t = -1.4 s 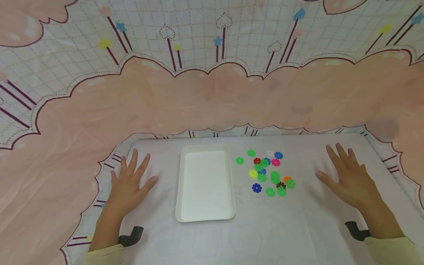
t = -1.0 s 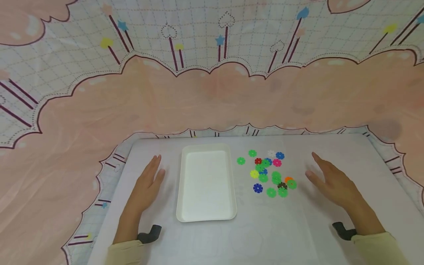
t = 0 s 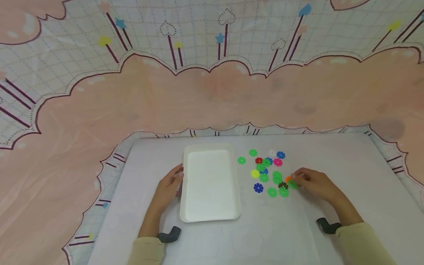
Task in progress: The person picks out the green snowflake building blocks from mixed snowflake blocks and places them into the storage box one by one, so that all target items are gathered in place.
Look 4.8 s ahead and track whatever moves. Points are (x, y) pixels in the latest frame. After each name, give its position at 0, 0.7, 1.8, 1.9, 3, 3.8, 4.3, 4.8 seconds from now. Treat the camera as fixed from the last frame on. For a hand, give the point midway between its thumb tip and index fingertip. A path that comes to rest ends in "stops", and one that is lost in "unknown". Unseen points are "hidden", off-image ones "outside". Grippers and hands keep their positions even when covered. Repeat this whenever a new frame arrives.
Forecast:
green snowflake block: (293, 184) (290, 186) (264, 171) (260, 169) (225, 161) (208, 159) (201, 161) (200, 162)
right hand: (287, 178) (285, 187) (260, 169) (257, 168) (223, 160) (205, 158) (200, 160) (199, 161)

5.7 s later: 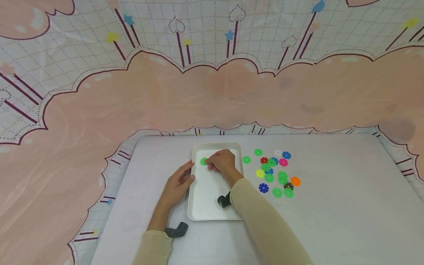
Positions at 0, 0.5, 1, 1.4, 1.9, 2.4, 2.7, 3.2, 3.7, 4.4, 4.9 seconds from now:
right hand: (203, 161) (204, 161) (203, 161) (203, 161) (203, 161) (201, 159) (206, 156) (228, 149) (242, 150) (243, 159) (243, 159)

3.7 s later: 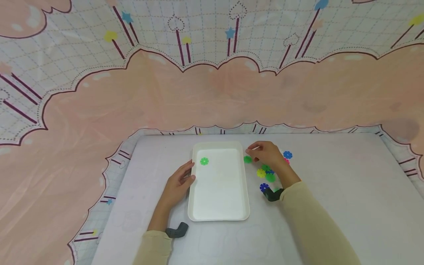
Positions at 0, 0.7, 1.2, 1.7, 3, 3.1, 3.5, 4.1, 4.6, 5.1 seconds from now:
green snowflake block: (248, 160) (248, 160) (248, 159) (248, 159) (250, 159) (250, 158) (254, 156) (256, 153) (244, 153) (225, 155)
right hand: (243, 150) (243, 159) (244, 159) (245, 159) (247, 157) (248, 157) (250, 155) (253, 151) (241, 151) (221, 154)

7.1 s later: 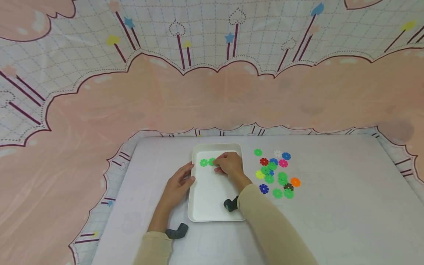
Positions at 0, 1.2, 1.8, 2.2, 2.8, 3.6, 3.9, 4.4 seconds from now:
right hand: (211, 162) (212, 163) (212, 159) (215, 153) (237, 145) (254, 150) stops

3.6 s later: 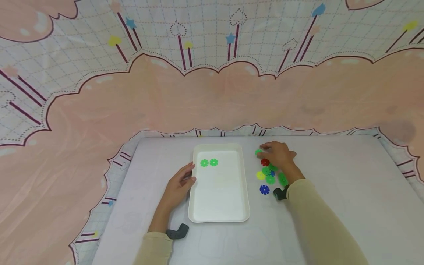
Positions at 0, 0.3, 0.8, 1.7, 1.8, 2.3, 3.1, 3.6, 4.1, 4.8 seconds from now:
green snowflake block: (258, 152) (258, 152) (259, 152) (259, 153) (258, 153) (257, 151) (246, 153) (236, 155) (225, 157) (210, 166)
right hand: (255, 150) (255, 151) (255, 152) (254, 152) (254, 153) (253, 151) (240, 152) (231, 152) (220, 155) (208, 164)

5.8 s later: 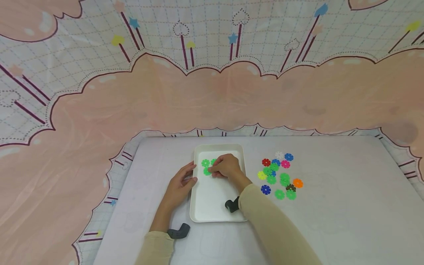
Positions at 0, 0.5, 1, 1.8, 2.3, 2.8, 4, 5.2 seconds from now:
right hand: (207, 169) (207, 169) (207, 169) (206, 169) (206, 168) (205, 159) (254, 154) (270, 164)

